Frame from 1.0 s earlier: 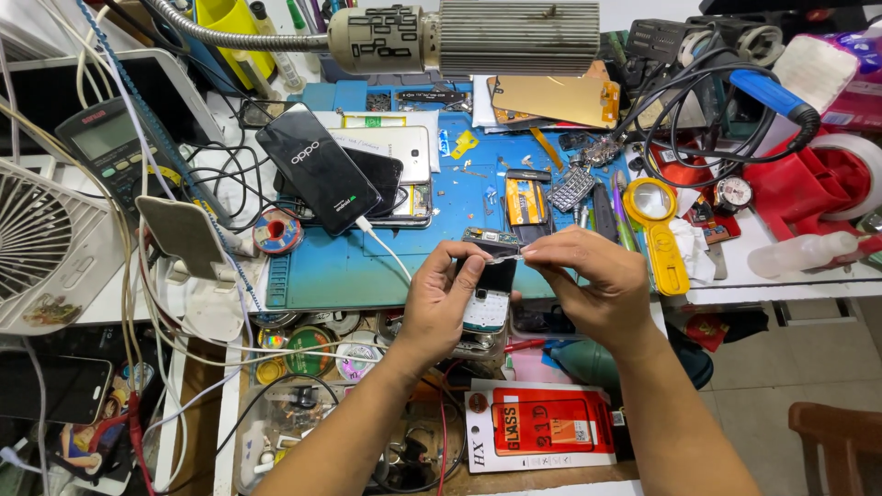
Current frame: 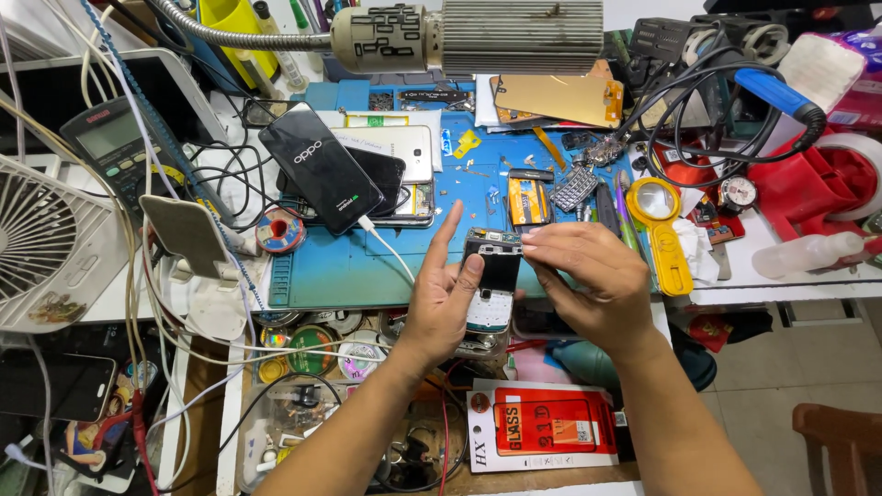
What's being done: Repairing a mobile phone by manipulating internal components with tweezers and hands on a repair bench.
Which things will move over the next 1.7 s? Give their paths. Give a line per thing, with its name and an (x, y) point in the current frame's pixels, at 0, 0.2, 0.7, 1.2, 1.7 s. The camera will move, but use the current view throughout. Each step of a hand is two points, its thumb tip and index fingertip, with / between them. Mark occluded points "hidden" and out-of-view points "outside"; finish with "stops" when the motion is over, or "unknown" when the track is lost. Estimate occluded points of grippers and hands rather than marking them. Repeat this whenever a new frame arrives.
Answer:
opened keypad phone with black screen: (489, 281) (492, 283) (496, 286) (496, 288) (504, 295)
small clear plastic strip: (503, 248) (503, 245) (509, 243) (560, 232) (595, 226)
left hand: (486, 261)/(473, 201) (489, 260)/(481, 205) (489, 264)/(499, 224) (483, 262)/(500, 227) (497, 274)/(506, 233)
right hand: (527, 253)/(523, 258) (527, 250)/(519, 253) (526, 250)/(520, 253) (562, 238)/(568, 236) (614, 224)/(613, 220)

